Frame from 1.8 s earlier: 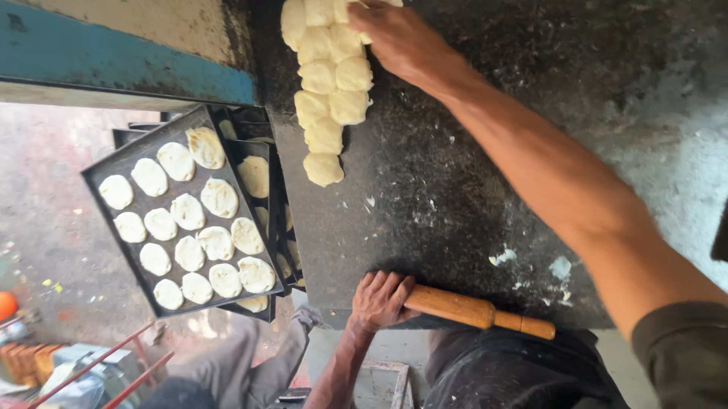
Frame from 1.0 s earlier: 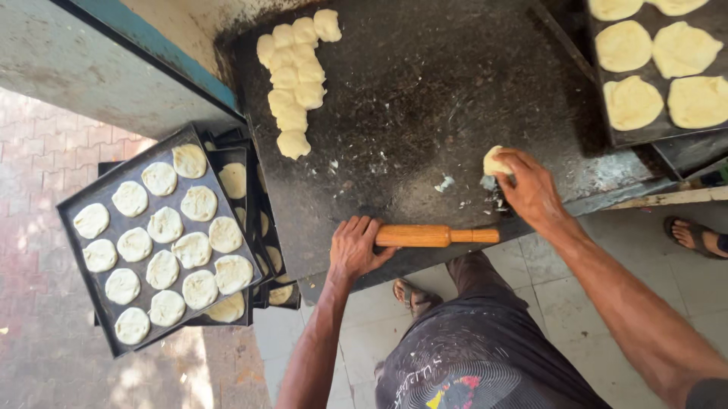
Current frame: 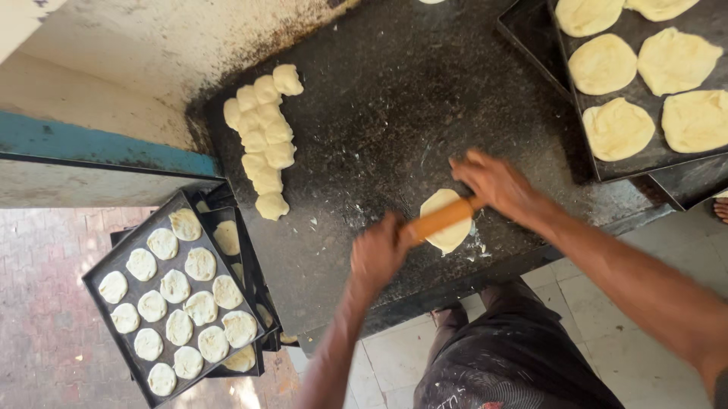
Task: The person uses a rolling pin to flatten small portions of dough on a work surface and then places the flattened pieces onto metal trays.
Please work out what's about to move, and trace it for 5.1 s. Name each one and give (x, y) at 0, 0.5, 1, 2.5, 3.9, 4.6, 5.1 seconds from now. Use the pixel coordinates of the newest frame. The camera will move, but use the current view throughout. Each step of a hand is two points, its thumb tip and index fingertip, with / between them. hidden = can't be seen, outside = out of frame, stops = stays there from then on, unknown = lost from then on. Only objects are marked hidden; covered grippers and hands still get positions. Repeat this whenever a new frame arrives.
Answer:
wooden rolling pin: (435, 222) (432, 269) (406, 275) (403, 291) (422, 272) (397, 272) (392, 264)
pale dough piece: (445, 219) (468, 227) hidden (590, 11) hidden hidden hidden
pale dough piece: (288, 80) (288, 80) (288, 80) (445, 238) (434, 225) outside outside
pale dough piece: (272, 206) (272, 206) (272, 206) (272, 206) (272, 206) (272, 206) (268, 171)
left hand: (412, 218)/(400, 210) (400, 278)/(390, 250) (384, 282)/(364, 260) (379, 296)/(359, 279) (394, 276)/(383, 249) (374, 273)/(361, 250) (360, 272)/(346, 251)
right hand: (463, 171)/(456, 158) (474, 227)/(472, 215) unknown

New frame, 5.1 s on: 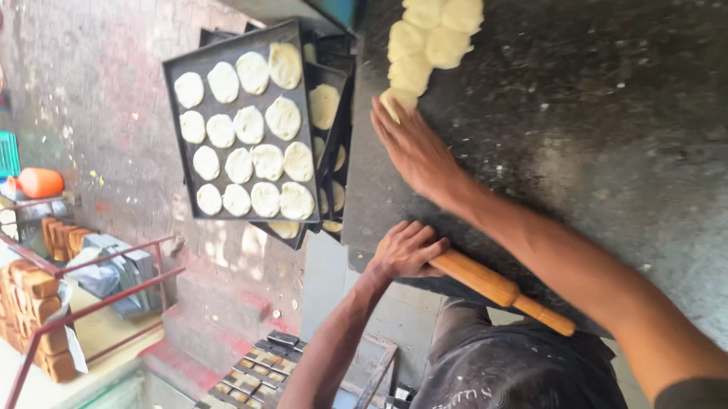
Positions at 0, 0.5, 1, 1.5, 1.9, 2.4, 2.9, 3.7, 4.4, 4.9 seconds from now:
wooden rolling pin: (489, 284) (489, 290) (495, 297) (558, 272) (605, 256) (529, 279) (481, 256) (505, 255) (510, 265) (574, 332)
pale dough piece: (398, 103) (631, 191) (621, 274) (589, 247) (589, 247) (594, 247) outside hidden hidden hidden
pale dough piece: (447, 48) (447, 48) (447, 48) (447, 48) (447, 48) (447, 48) (447, 48) (452, 2) (620, 220) (628, 229)
left hand: (446, 268)/(444, 242) (451, 279)/(447, 249) (455, 285)/(448, 254) (531, 289)/(529, 254) (583, 243)/(565, 218) (492, 273)/(493, 242) (462, 254)/(455, 224) (459, 250)/(453, 219) (468, 260)/(457, 233) (526, 305)/(535, 275)
right hand: (399, 147)/(384, 116) (604, 194)/(613, 165) (602, 284)/(609, 269) (620, 281)/(621, 266) (680, 226)/(685, 209) (618, 273)/(626, 258) outside (465, 18)/outside (608, 230)/(610, 216) (581, 264)/(622, 226)

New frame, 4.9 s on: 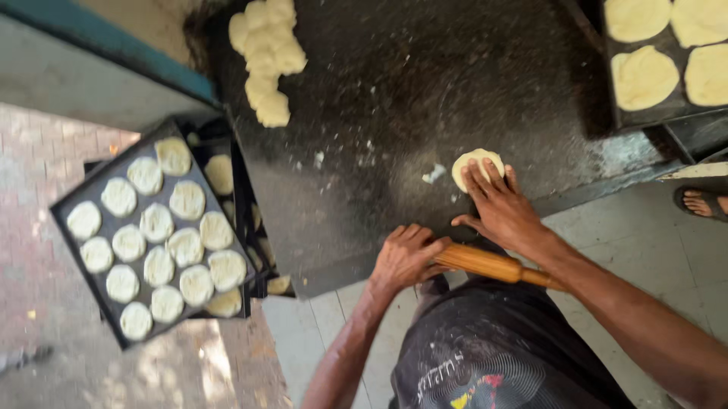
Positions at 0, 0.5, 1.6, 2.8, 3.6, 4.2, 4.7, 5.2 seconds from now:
wooden rolling pin: (489, 265) (482, 160) (399, 248) (423, 233) (470, 197) (468, 155) (426, 203) (408, 225)
pale dough piece: (477, 169) (493, 182) outside hidden hidden hidden hidden hidden
pale dough piece: (272, 110) (272, 110) (272, 110) (434, 112) (473, 156) (475, 133) (519, 154) hidden
left hand: (447, 265)/(439, 236) (459, 160)/(442, 161) (379, 249)/(358, 229) (389, 243)/(370, 222) (448, 217)/(434, 188) (454, 168)/(434, 153) (401, 211)/(388, 185) (393, 231)/(370, 209)
right hand: (464, 211)/(474, 170) (506, 127)/(504, 116) outside (419, 120)/(423, 115) (484, 188)/(481, 169) (497, 106)/(494, 94) (525, 158)/(519, 141) outside

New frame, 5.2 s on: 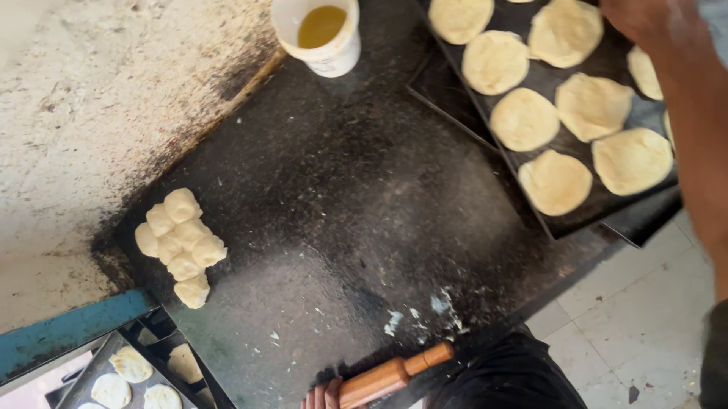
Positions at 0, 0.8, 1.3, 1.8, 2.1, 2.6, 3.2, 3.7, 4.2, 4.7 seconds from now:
wooden rolling pin: (381, 379) (393, 372) (392, 388) (444, 405) (414, 321) (417, 317) (413, 364) (398, 377) (423, 372) (422, 364)
pale dough piece: (209, 251) (282, 243) (392, 296) (417, 313) (407, 303) (404, 282) (414, 315) outside hidden hidden
pale dough piece: (191, 233) (191, 233) (191, 233) (191, 233) (191, 233) (191, 233) (191, 233) (191, 233) (191, 233) (185, 210)
left hand: (368, 394)/(339, 375) (365, 392)/(341, 372) (362, 404)/(338, 388) outside/(397, 390) (397, 343)/(376, 322) (412, 343)/(385, 326) (386, 378)/(365, 359) (382, 391)/(356, 373) (400, 385)/(372, 363) (391, 383)/(367, 362)
right hand: (590, 17)/(589, 11) (290, 251)/(257, 244) (382, 289)/(373, 285) (420, 363)/(409, 313) (430, 287)/(426, 272) (416, 281)/(402, 261) (419, 328)/(415, 311) outside (629, 128)/(648, 108) (201, 219)/(170, 219)

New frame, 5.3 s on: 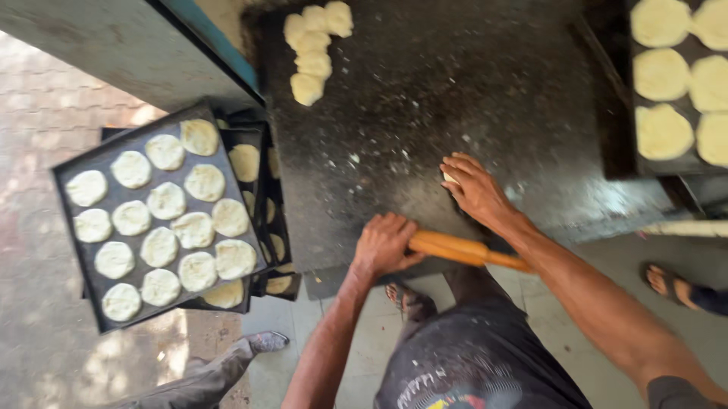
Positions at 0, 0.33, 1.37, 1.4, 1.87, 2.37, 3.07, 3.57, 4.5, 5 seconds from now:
wooden rolling pin: (457, 249) (462, 257) (500, 206) (500, 215) (427, 238) (436, 251) (447, 220) (440, 247) (499, 145) (484, 230)
pale dough piece: (452, 175) (513, 193) (506, 171) (509, 178) (723, 162) hidden hidden hidden hidden hidden
pale dough piece: (338, 18) (338, 18) (338, 18) (338, 18) (338, 18) (338, 18) (437, 60) (461, 205) (508, 170) (498, 179)
left hand: (424, 255)/(413, 230) (433, 262)/(423, 233) (486, 224)/(466, 198) (481, 227)/(464, 200) (409, 245)/(393, 222) (414, 252)/(394, 227) (410, 237)/(396, 209) (406, 253)/(400, 227) (477, 139)/(462, 139) (454, 230)/(449, 200)
right hand: (451, 176)/(449, 169) (494, 212)/(510, 179) (505, 172)/(503, 154) (509, 175)/(508, 158) outside outside (431, 76)/(418, 34) (456, 211)/(450, 191) (542, 113)/(540, 111) (503, 172)/(502, 160)

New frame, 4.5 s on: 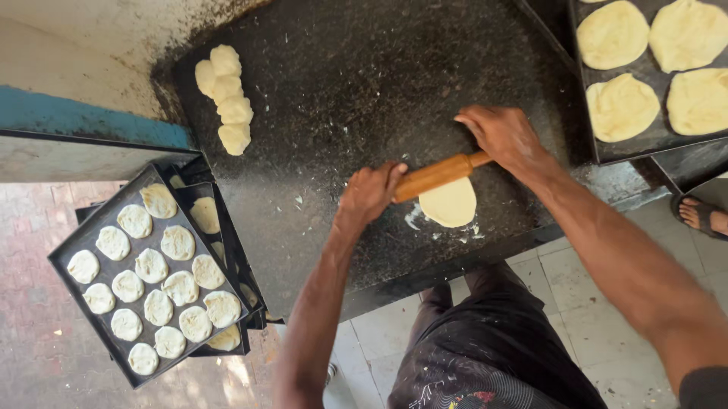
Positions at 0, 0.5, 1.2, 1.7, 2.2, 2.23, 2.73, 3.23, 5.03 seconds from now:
wooden rolling pin: (433, 176) (438, 265) (377, 294) (401, 267) (395, 271) (396, 274) (393, 285) (444, 217) (432, 237)
pale dough piece: (448, 200) (440, 212) hidden hidden hidden hidden hidden hidden outside
pale dough piece: (234, 139) (234, 139) (234, 139) (234, 139) (373, 152) (379, 160) (447, 214) (453, 193) hidden
left hand: (407, 178)/(397, 175) (407, 271)/(396, 242) (360, 279)/(348, 252) (372, 279)/(355, 257) (366, 286)/(349, 266) (367, 288)/(350, 268) (366, 295)/(349, 276) (431, 241)/(413, 214) (416, 252)/(396, 221)
right hand: (469, 135)/(468, 132) (445, 201)/(440, 191) unknown

